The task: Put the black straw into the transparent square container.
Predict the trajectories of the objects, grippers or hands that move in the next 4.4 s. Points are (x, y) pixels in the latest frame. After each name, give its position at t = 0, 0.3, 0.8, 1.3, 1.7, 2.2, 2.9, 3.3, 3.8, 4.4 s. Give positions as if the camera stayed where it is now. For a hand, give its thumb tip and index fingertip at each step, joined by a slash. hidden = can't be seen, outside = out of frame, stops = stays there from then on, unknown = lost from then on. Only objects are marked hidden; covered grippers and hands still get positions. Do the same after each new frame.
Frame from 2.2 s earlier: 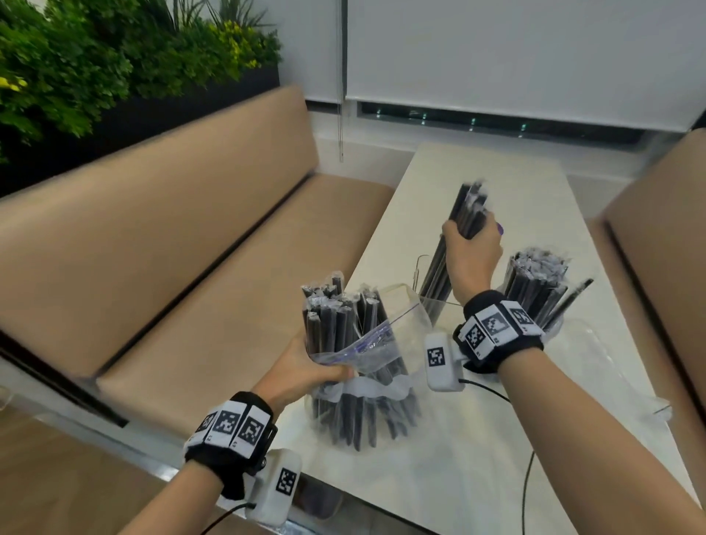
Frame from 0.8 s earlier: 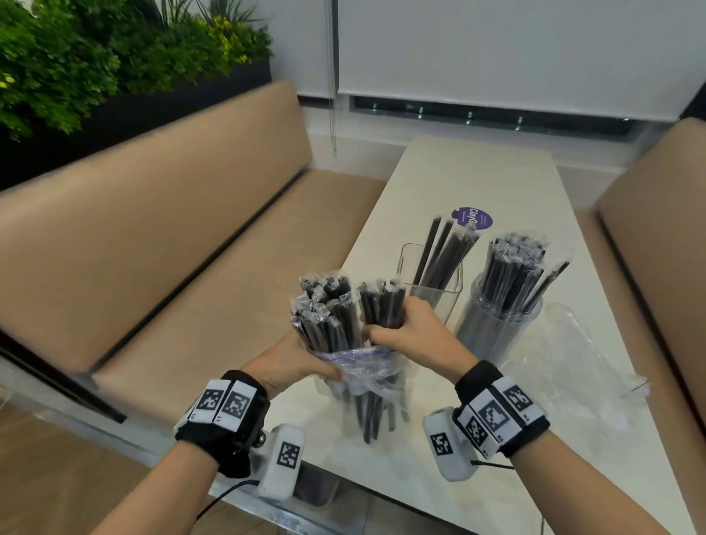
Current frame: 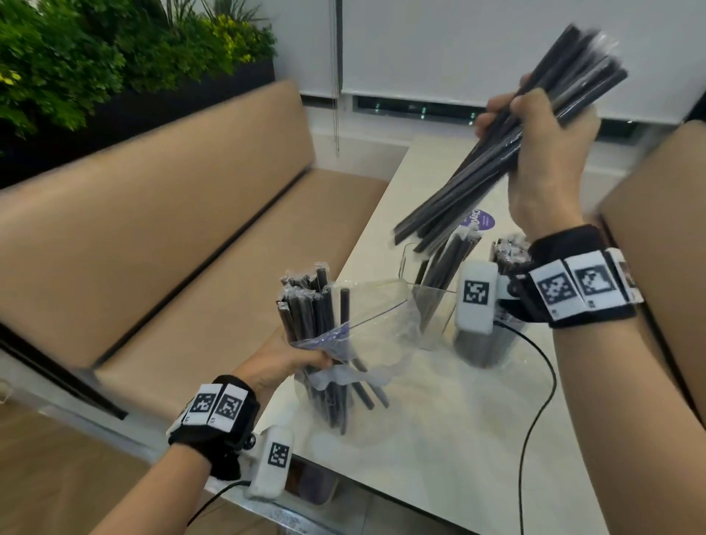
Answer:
clear zip bag with blue seal: (355, 366) (357, 371) (356, 369) (358, 371) (361, 376) (372, 363) (366, 353) (366, 351) stops
bunch of black straws: (507, 143) (444, 223) (428, 263) hidden hidden hidden hidden hidden hidden hidden
bunch of black straws: hidden hidden hidden hidden (374, 333) (406, 282) (464, 174) (474, 164) (460, 172) (444, 219)
bunch of black straws: hidden hidden hidden hidden hidden (348, 324) (322, 326) (324, 319) stops
left hand: (329, 363)/(335, 343) (331, 371)/(334, 344) (337, 368)/(339, 346) (353, 354)/(364, 322) (356, 354)/(371, 326) (364, 347)/(368, 311) (339, 343)/(346, 309) (339, 335)/(350, 304) (339, 332)/(350, 302) (339, 327)/(350, 300)
right hand: (510, 107)/(514, 99) (432, 191)/(443, 186) (430, 186)/(459, 174) (332, 320)/(346, 299) (352, 312)/(364, 297) (399, 247)/(400, 249) (459, 143)/(470, 142) (491, 106)/(513, 102) (464, 110)/(485, 102) (439, 174)/(463, 168)

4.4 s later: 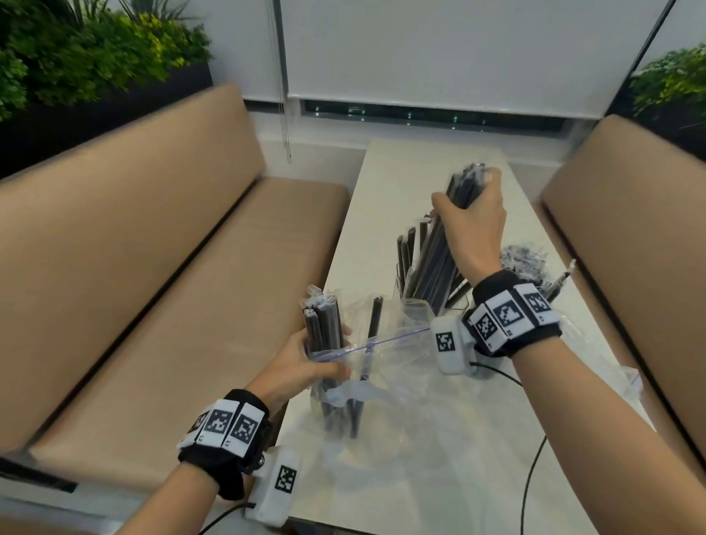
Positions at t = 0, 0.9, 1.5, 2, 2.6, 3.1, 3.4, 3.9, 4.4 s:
clear zip bag with blue seal: (373, 386) (372, 387) (364, 384) (362, 411) (347, 364) (362, 404) (377, 376) (399, 432) (399, 432)
bunch of black straws: (450, 243) (435, 272) hidden hidden hidden hidden hidden hidden hidden
bunch of black straws: (328, 359) (326, 361) (326, 353) (355, 364) (328, 338) (355, 350) (424, 323) (483, 207) hidden
left hand: (348, 373)/(352, 337) (346, 376)/(349, 337) (339, 366)/(333, 331) (359, 383)/(358, 349) (328, 350)/(326, 335) (366, 378)/(370, 338) (345, 378)/(369, 347) (317, 353)/(304, 340) unknown
right hand: (438, 194)/(462, 187) (427, 215)/(458, 166) (354, 293)/(368, 278) (345, 320)/(358, 312) (367, 335)/(395, 323) (320, 358)/(340, 322) (408, 287)/(409, 289) (466, 166)/(467, 167) unknown

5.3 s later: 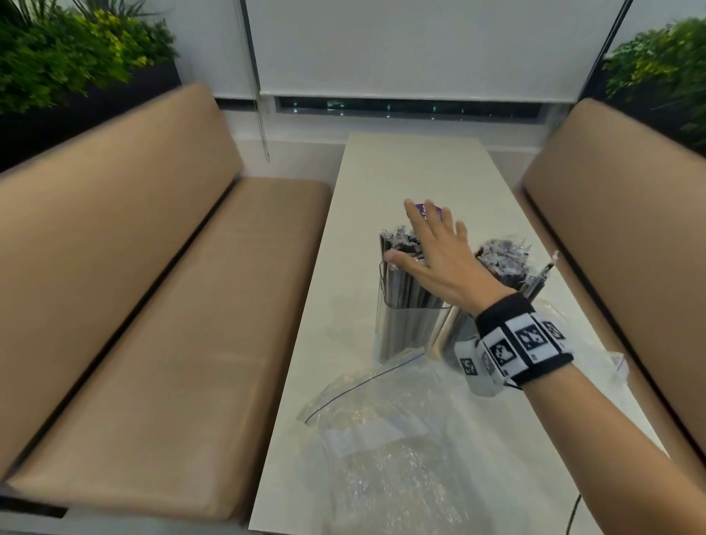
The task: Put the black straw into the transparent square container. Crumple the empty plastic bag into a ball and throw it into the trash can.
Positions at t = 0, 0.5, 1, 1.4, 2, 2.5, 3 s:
clear zip bag with blue seal: (386, 447) (386, 447) (386, 447) (386, 447) (386, 447) (426, 460) (418, 455)
clear empty plastic bag: (590, 359) (590, 359) (590, 359) (590, 359) outside (434, 454) (417, 443)

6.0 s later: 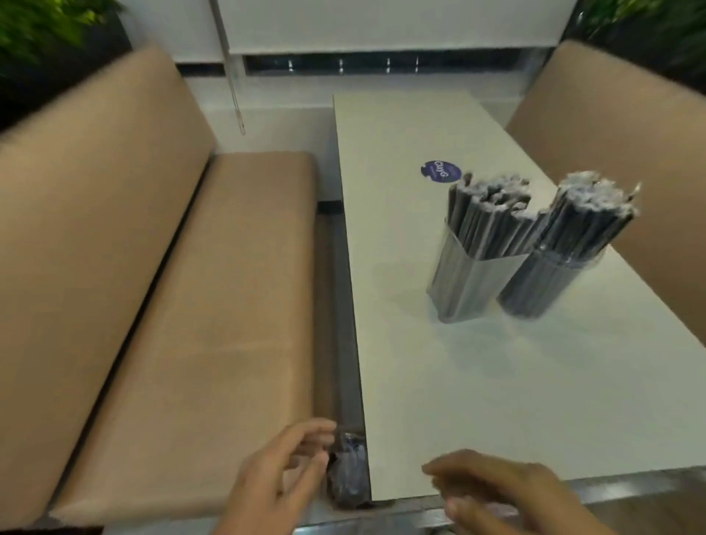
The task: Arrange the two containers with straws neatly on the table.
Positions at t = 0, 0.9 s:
transparent square container: (472, 278) (459, 234)
round clear container of straws: (549, 274) (522, 223)

